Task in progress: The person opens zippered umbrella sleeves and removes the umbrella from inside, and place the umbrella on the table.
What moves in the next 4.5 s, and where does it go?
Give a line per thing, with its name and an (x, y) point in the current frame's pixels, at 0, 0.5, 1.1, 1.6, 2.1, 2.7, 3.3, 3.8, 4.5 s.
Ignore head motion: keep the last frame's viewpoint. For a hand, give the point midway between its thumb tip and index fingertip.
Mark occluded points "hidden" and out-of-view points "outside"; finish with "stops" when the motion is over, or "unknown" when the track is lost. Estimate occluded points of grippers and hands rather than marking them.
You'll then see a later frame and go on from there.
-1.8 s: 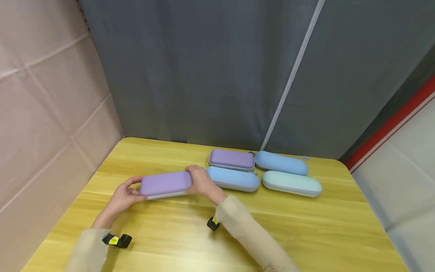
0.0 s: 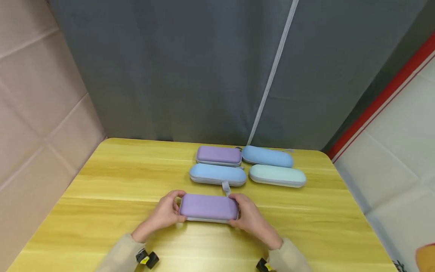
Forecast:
purple zippered umbrella case: (209, 208) (211, 208) (211, 209) (210, 209) (210, 210) (209, 206) (205, 210) (199, 214) (196, 217)
left hand: (184, 208) (195, 207) (195, 207) (195, 207) (195, 207) (194, 206) (189, 214) (185, 227) (189, 228)
right hand: (229, 210) (236, 199) (231, 202) (232, 202) (232, 203) (239, 202) (236, 216) (222, 219) (208, 230)

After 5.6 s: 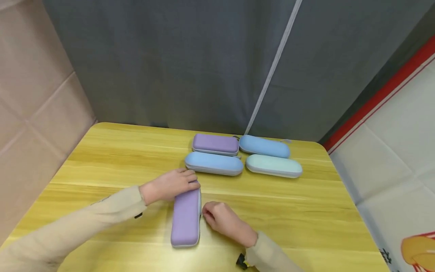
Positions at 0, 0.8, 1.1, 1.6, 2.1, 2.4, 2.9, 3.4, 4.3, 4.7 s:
purple zippered umbrella case: (186, 216) (192, 208) (194, 201) (197, 196) (197, 196) (197, 195) (197, 195) (194, 197) (197, 201) (199, 204)
left hand: (187, 192) (176, 194) (177, 193) (179, 196) (179, 196) (179, 196) (178, 197) (178, 197) (181, 181) (196, 179)
right hand: (202, 217) (217, 213) (225, 207) (228, 211) (219, 218) (207, 217) (190, 217) (205, 197) (213, 215) (207, 224)

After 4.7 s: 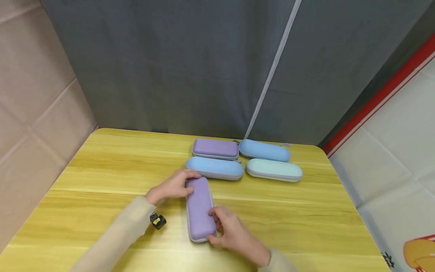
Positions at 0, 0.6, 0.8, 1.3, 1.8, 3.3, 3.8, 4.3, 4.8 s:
purple zippered umbrella case: (200, 209) (200, 211) (201, 210) (195, 210) (188, 211) (187, 211) (180, 209) (151, 207) (117, 207)
folded purple umbrella: hidden hidden hidden (205, 215) (199, 211) (203, 211) (214, 208) (237, 209) (274, 212)
left hand: (196, 183) (204, 185) (204, 191) (192, 192) (179, 200) (179, 201) (167, 198) (135, 196) (98, 200)
right hand: (207, 229) (211, 221) (221, 211) (213, 209) (200, 203) (204, 200) (215, 198) (240, 199) (278, 202)

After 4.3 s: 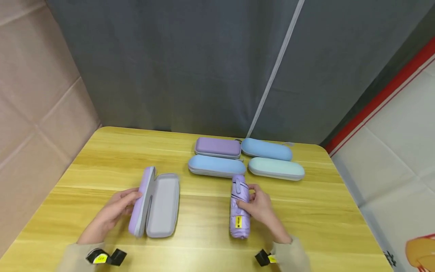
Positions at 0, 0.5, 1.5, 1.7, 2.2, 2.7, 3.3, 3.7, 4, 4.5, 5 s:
purple zippered umbrella case: (154, 204) (121, 204) (81, 204) stops
folded purple umbrella: (240, 207) (277, 210) (337, 225) (339, 226) (339, 226) stops
light blue zippered umbrella case: (217, 166) (217, 166) (217, 166) (217, 166) (217, 166) (217, 166) (217, 166) (217, 166) (217, 167) (213, 170) (209, 173)
left hand: (138, 194) (103, 197) (75, 194) (76, 194) (76, 193) (99, 177) (160, 164) (183, 157) (193, 159) (191, 163) (190, 170)
right hand: (242, 197) (280, 200) (337, 213) (339, 215) (340, 215) (341, 206) (287, 179) (254, 172) (243, 170) (237, 173) (235, 171)

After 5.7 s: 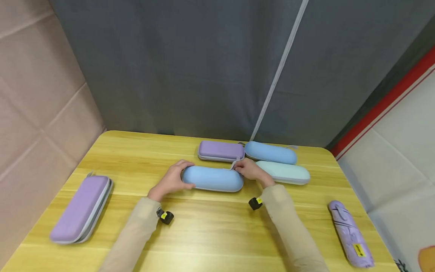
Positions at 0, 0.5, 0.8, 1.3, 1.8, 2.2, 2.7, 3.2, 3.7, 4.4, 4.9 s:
light blue zippered umbrella case: (213, 179) (213, 180) (212, 179) (212, 177) (212, 177) (211, 177) (211, 176) (210, 177) (204, 179) (194, 183) (194, 184)
left hand: (194, 176) (193, 177) (193, 177) (193, 176) (193, 176) (193, 177) (193, 178) (192, 184) (191, 192) (187, 184) (195, 164)
right hand: (235, 171) (235, 171) (242, 173) (246, 182) (243, 189) (235, 191) (222, 193) (217, 194) (212, 196) (207, 199) (207, 198)

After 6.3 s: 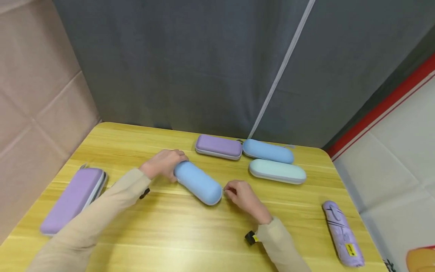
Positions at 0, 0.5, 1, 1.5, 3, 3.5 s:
left hand: (181, 171) (181, 177) (180, 181) (180, 181) (175, 180) (175, 180)
right hand: (224, 193) (230, 194) (230, 195) (228, 197) (217, 195) (195, 196)

